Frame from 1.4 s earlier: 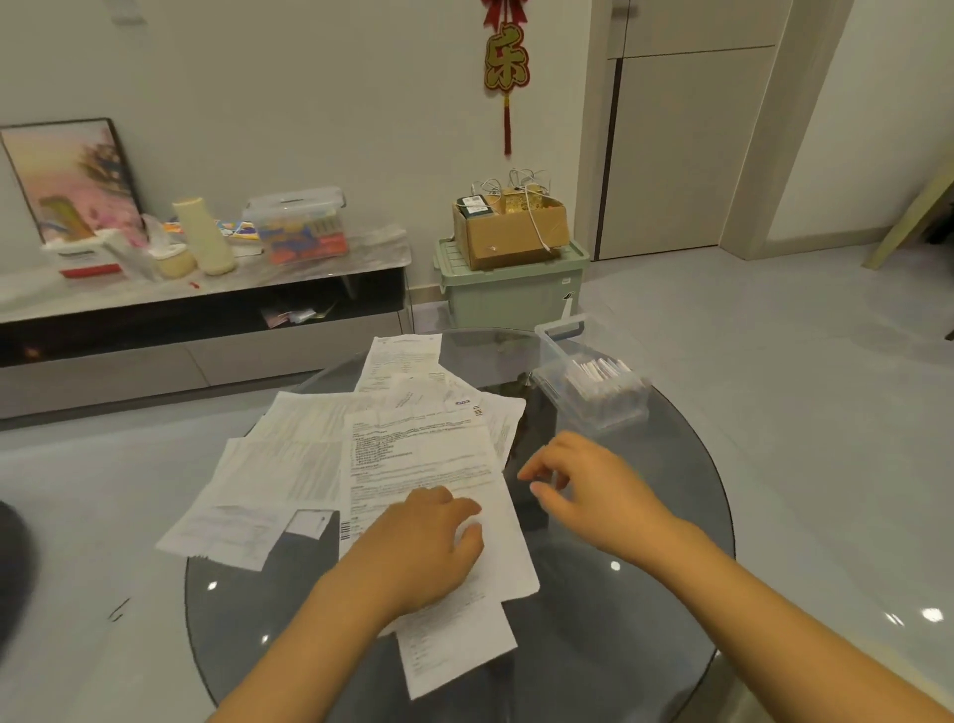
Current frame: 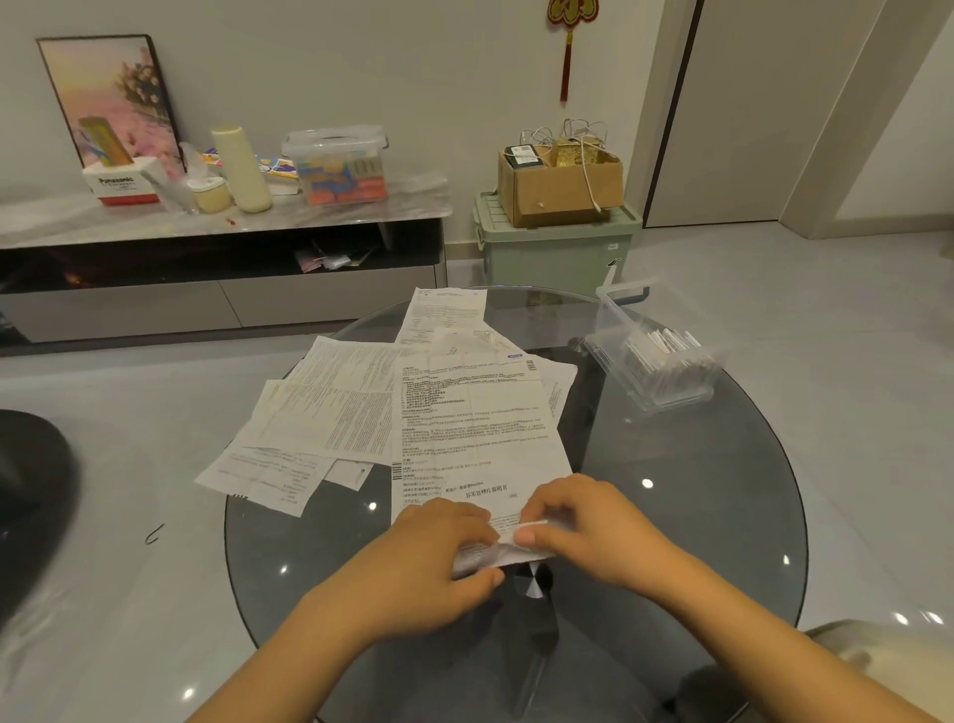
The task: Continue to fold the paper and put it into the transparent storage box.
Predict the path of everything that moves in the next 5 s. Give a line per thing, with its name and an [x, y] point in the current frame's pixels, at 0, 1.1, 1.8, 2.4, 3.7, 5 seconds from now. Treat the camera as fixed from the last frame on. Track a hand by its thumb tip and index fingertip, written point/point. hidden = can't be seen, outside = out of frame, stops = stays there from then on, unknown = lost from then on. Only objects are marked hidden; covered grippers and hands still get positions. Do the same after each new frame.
small white paper slip: [495, 553] [502, 517] [529, 521] [498, 501] [558, 415] [711, 300]
left hand: [508, 568]/[505, 550] [470, 524]/[486, 496] [536, 547]/[528, 510] [484, 492]/[490, 464] [538, 384]/[544, 385] [708, 330]/[699, 349]
right hand: [514, 529]/[518, 527] [523, 484]/[524, 490] [540, 521]/[537, 491] [507, 496]/[522, 491] [570, 404]/[569, 420] [736, 304]/[730, 295]

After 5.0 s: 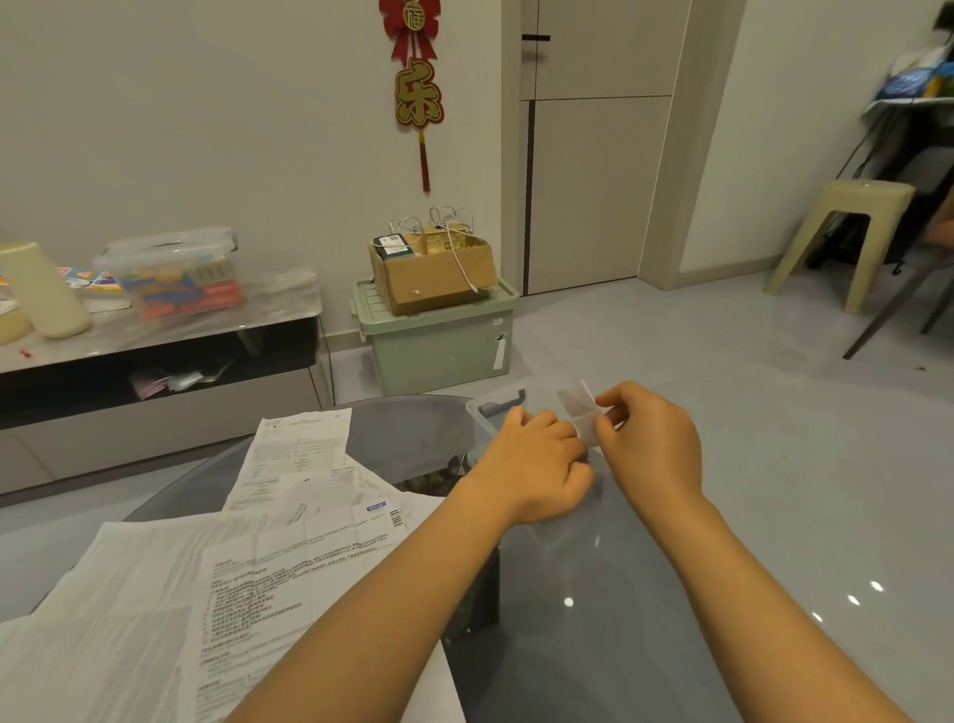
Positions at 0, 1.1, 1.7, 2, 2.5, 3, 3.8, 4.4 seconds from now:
large printed leaflet with blue logo: [283, 596] [283, 596] [283, 596] [302, 713] [293, 704] outside outside outside
left hand: [584, 454]/[584, 460] [555, 446]/[573, 421] outside/[382, 638] outside outside outside outside outside
right hand: [609, 410]/[602, 398] [598, 420]/[583, 422] [440, 619]/[418, 625] outside outside [377, 713]/[364, 694] outside outside

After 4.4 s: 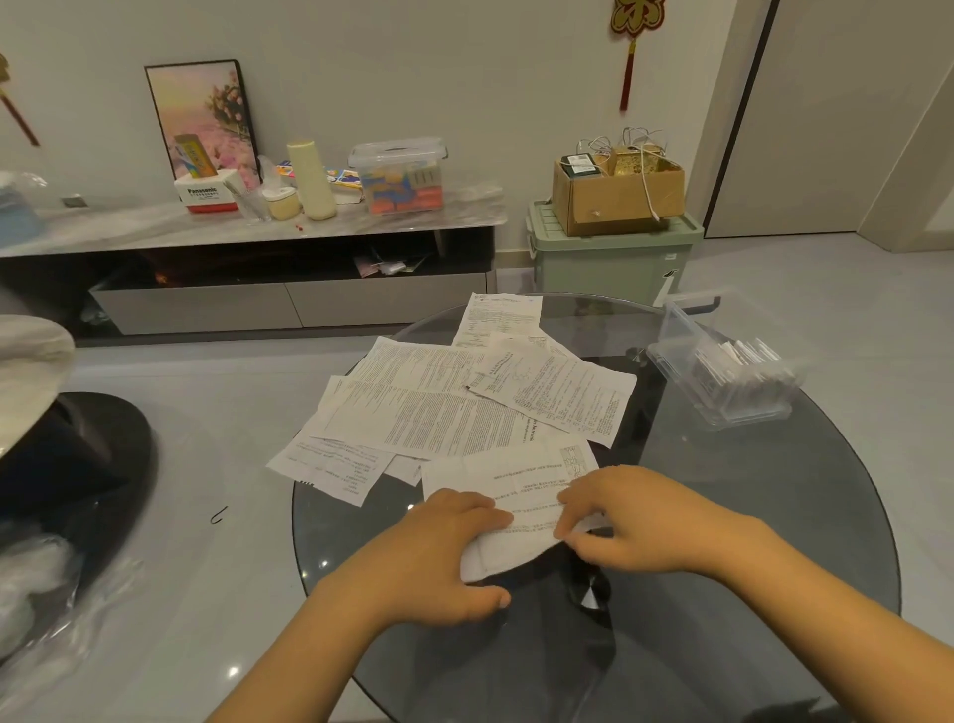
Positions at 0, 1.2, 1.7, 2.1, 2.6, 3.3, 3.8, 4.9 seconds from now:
large printed leaflet with blue logo: [522, 501] [534, 522] [520, 517] [512, 496] [492, 508] [480, 506] [480, 514] [557, 415]
left hand: [510, 582]/[520, 497] [514, 535]/[531, 487] [570, 613]/[546, 534] [511, 502]/[513, 466] [484, 512]/[466, 433] [496, 544]/[481, 525] [465, 511]/[469, 476] [548, 415]/[546, 397]
right hand: [565, 527]/[555, 531] [581, 533]/[568, 508] [572, 517]/[556, 525] [550, 474]/[521, 445] [520, 538]/[491, 506] [503, 511]/[507, 520] [493, 512]/[474, 484] [560, 428]/[559, 431]

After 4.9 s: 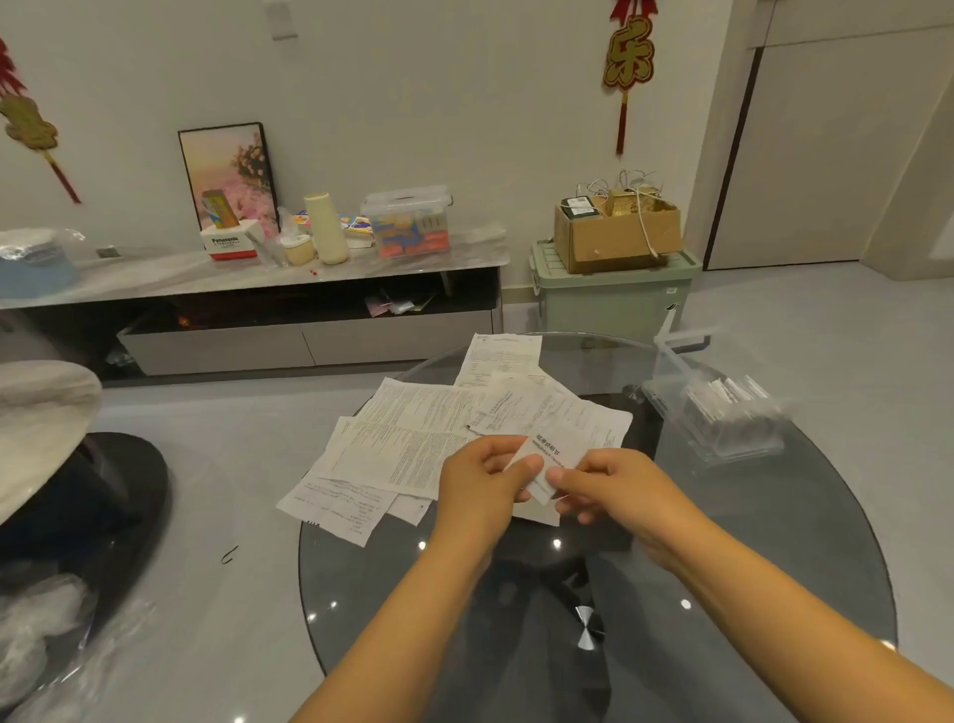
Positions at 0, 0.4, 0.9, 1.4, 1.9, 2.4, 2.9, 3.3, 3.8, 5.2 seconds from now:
large printed leaflet with blue logo: [546, 456] [642, 394] [744, 334] [764, 356] [761, 364] [747, 384] hidden hidden hidden hidden
medium printed paper leaflet: [552, 413] [552, 413] [552, 413] [552, 413] [552, 413] [552, 413] [552, 413] [552, 413] [552, 413] [582, 485]
left hand: [536, 456]/[533, 440] [613, 397]/[615, 387] [702, 351]/[712, 347] [764, 384]/[742, 407] [755, 382]/[735, 405] [742, 386]/[738, 393] [753, 385]/[755, 386] [698, 381]/[711, 356] [574, 456]/[579, 423] [531, 462]/[539, 468]
right hand: [547, 469]/[547, 472] [642, 403]/[640, 410] [771, 339]/[764, 329] [784, 364]/[779, 368] [789, 366]/[779, 363] [764, 377]/[766, 388] [788, 376]/[770, 377] [758, 377]/[741, 368] [634, 433]/[619, 415] [608, 480]/[606, 446]

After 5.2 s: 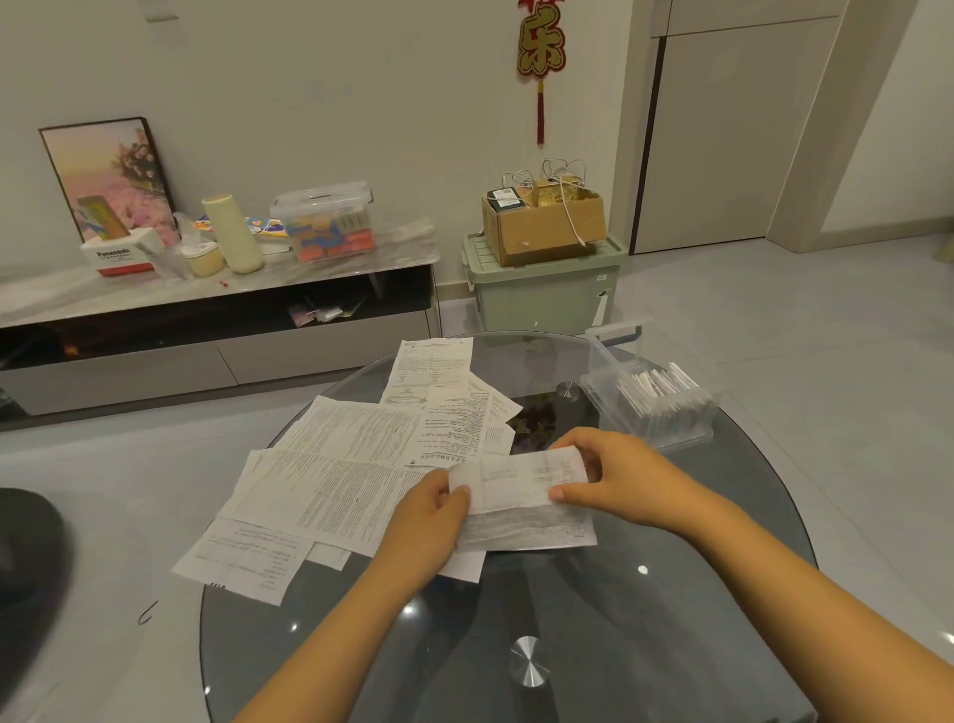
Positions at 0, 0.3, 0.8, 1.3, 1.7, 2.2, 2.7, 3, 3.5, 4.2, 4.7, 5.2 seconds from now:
medium printed paper leaflet: [522, 499] [523, 504] [526, 504] [523, 512] [536, 520] [536, 529] [525, 520] stops
left hand: [466, 482]/[475, 486] [497, 518]/[462, 436] [525, 544]/[524, 491] [514, 513]/[509, 506] [503, 520]/[516, 500] [571, 592]/[542, 548] [523, 524]/[522, 469] [528, 524]/[522, 512] [535, 534]/[528, 515] [529, 534]/[521, 512] [526, 536]/[517, 513] [517, 507]/[524, 505]
right hand: [547, 493]/[544, 454] [562, 509]/[556, 448] [542, 547]/[529, 501] [549, 490]/[552, 500] [577, 519]/[567, 505] [545, 504]/[541, 528] [545, 506]/[528, 498] [534, 546]/[519, 517] [535, 532]/[518, 510] [533, 527]/[526, 511] [529, 521]/[524, 513] [528, 512]/[522, 506]

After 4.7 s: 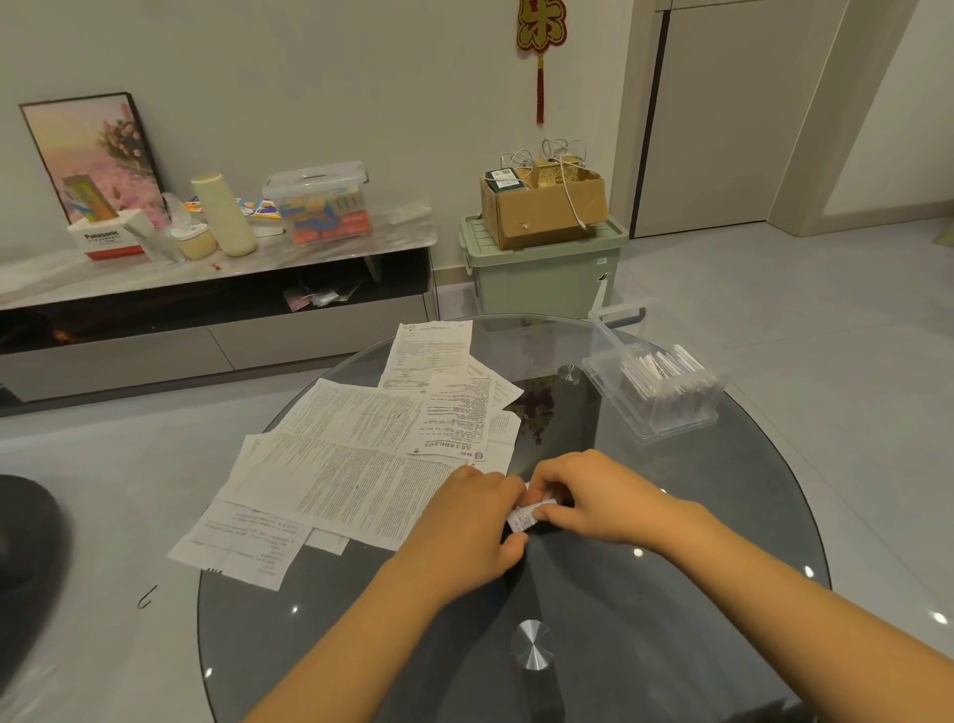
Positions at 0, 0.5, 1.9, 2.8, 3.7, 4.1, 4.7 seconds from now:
medium printed paper leaflet: [529, 513] [529, 505] [579, 436] [695, 334] hidden hidden hidden
left hand: [528, 520]/[520, 497] [519, 491]/[526, 489] [565, 430]/[570, 426] [696, 356]/[686, 371] [690, 356]/[695, 368] [678, 341]/[691, 329] [500, 434]/[504, 400]
right hand: [532, 505]/[526, 497] [530, 496]/[524, 490] [583, 429]/[571, 433] [714, 339]/[709, 341] [734, 348]/[731, 362] [737, 346]/[715, 337] [578, 430]/[556, 398]

